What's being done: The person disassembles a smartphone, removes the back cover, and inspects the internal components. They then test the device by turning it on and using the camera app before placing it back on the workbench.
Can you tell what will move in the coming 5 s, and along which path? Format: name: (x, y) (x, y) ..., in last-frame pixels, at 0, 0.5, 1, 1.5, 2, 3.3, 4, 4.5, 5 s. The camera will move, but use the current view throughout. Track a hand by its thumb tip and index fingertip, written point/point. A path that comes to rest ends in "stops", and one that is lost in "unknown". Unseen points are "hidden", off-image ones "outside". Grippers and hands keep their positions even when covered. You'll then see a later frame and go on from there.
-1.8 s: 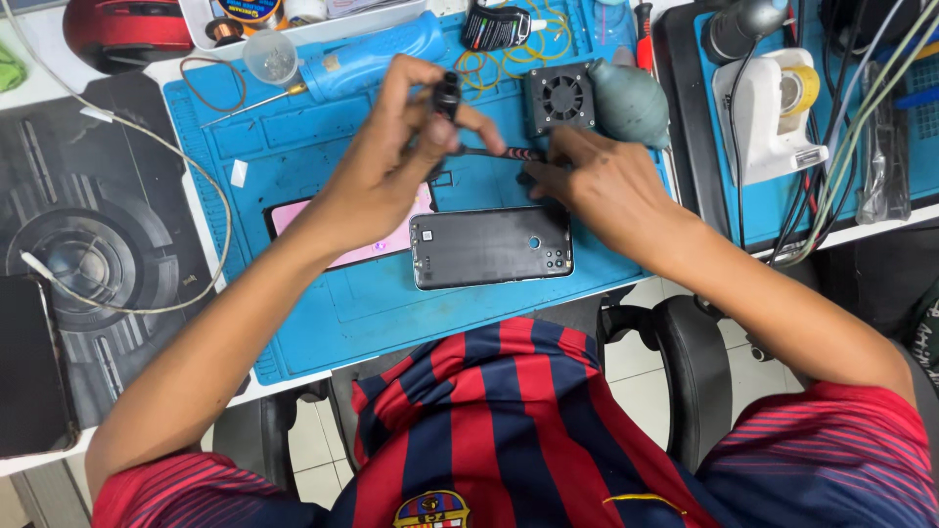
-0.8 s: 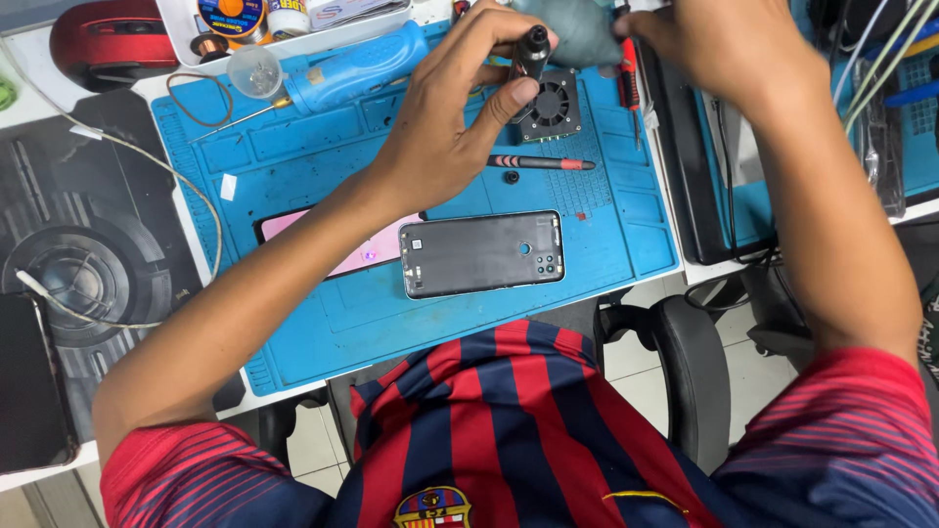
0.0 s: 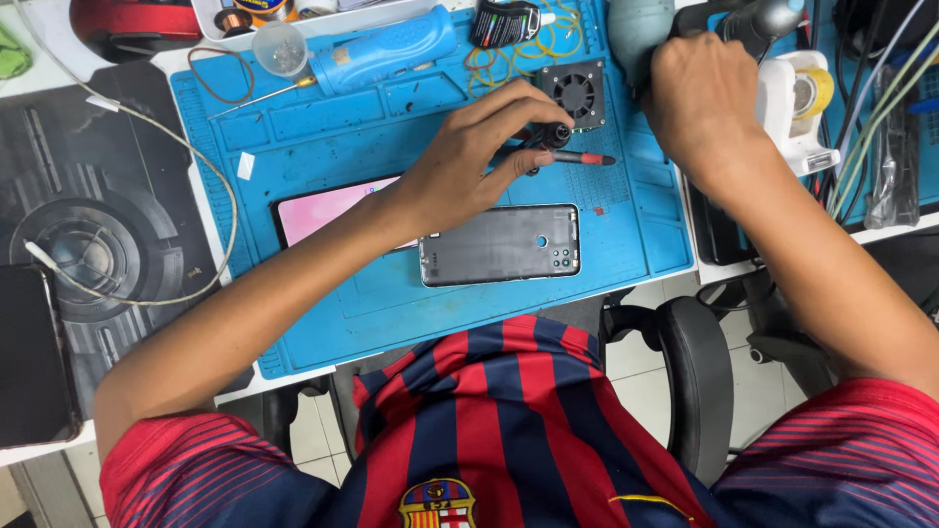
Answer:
black glue syringe: (547, 136) (524, 158) (487, 70) (485, 60) (534, 104) (504, 48) (512, 122) stops
black and red pry tool: (575, 157) (575, 157) (529, 149) (646, 178) (615, 211) (689, 145) (648, 199) stops
red-handled needle tool: hidden hidden (595, 129) (702, 134) hidden (713, 169) (678, 126) (568, 63) (561, 70)
left hand: (556, 164)/(567, 125) (525, 179)/(536, 146) (481, 79)/(489, 38) (451, 57)/(469, 31) (516, 133)/(523, 74) (512, 100)/(505, 38) (519, 143)/(516, 111) stops
right hand: (661, 90)/(676, 84) (678, 112)/(704, 89) (594, 167)/(580, 141) (641, 178)/(660, 169) (617, 190)/(600, 158) (650, 138)/(660, 134) (650, 129)/(599, 116) (545, 67)/(556, 78) (537, 72)/(549, 84)

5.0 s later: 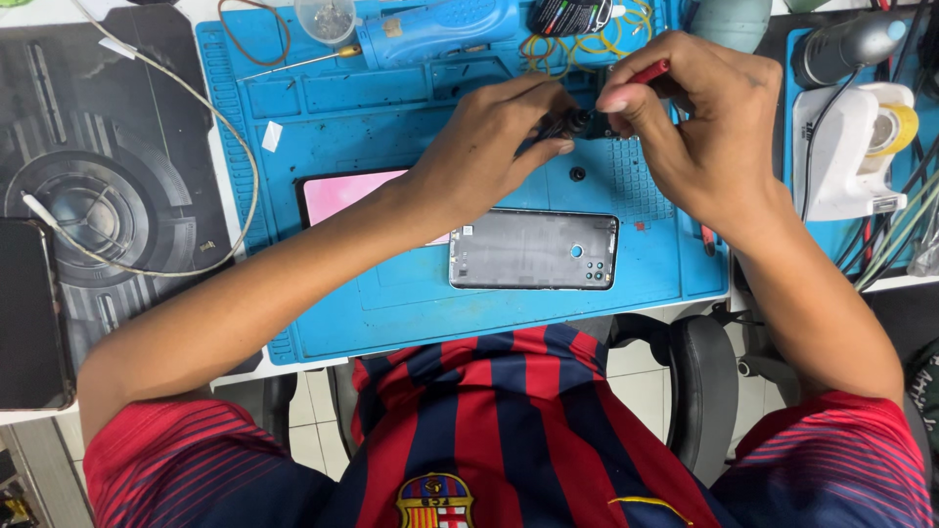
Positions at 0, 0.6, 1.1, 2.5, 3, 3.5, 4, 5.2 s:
red-handled needle tool: (638, 79) (664, 58) (739, 183) (798, 341) (759, 311) (717, 280) (672, 246) (671, 246)
blue phone back cover with black inside: (533, 249) (533, 249) (538, 252) (574, 266) (637, 302) (625, 288) (585, 224) (566, 201)
left hand: (571, 149)/(568, 115) (570, 154)/(569, 118) (530, 242)/(500, 188) (502, 307)/(503, 239) (609, 332)/(584, 270) (669, 259)/(578, 232) (523, 271)/(514, 206) (520, 210)/(509, 174)
right hand: (611, 77)/(621, 92) (644, 55)/(647, 78) (747, 187)/(707, 189) (819, 367)/(792, 309) (710, 312)/(715, 279) (682, 281)/(687, 249) (641, 242)/(650, 222) (646, 234)/(646, 220)

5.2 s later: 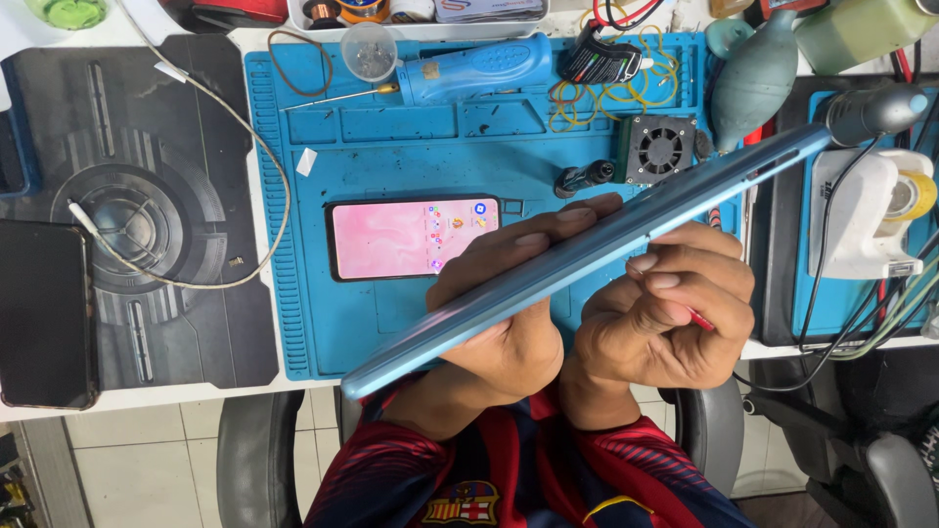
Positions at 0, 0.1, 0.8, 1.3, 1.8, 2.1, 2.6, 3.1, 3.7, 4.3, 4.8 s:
blue phone back cover with black inside: (590, 257) (590, 259) (589, 267) (587, 268) (590, 269) (593, 280) (596, 286) (601, 291) (605, 298) stops
left hand: (545, 263)/(540, 236) (544, 263)/(541, 236) (544, 272)/(538, 241) (544, 284)/(537, 242) (542, 299)/(538, 234) (541, 316)/(531, 241) (525, 354)/(530, 250) (534, 366)/(532, 256) (506, 344)/(526, 258) (532, 332)/(552, 252) (535, 326)/(555, 251)
right hand: (670, 303)/(668, 281) (672, 305)/(669, 282) (667, 305)/(665, 284) (665, 307)/(667, 287) (667, 308)/(670, 283) (662, 306)/(666, 282) (665, 311)/(672, 280) (675, 306)/(680, 277) (681, 297)/(683, 276) (674, 286)/(679, 284) (687, 287)/(680, 281)

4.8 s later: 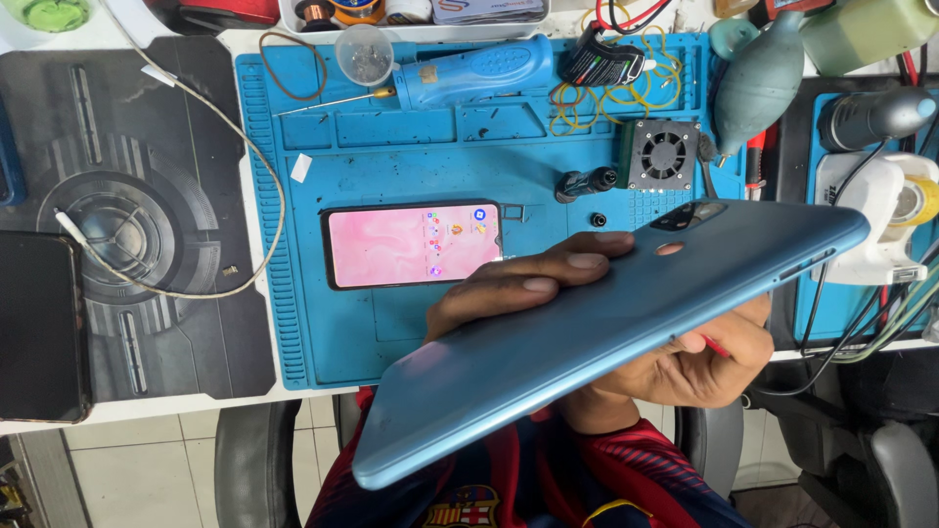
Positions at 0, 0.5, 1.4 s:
blue phone back cover with black inside: (613, 331) (611, 334) (584, 275)
left hand: (541, 354)/(561, 277) (545, 349)/(562, 275) (540, 290)/(543, 253)
right hand: (697, 310)/(688, 300) (681, 302)/(680, 302) (736, 351)/(726, 329)

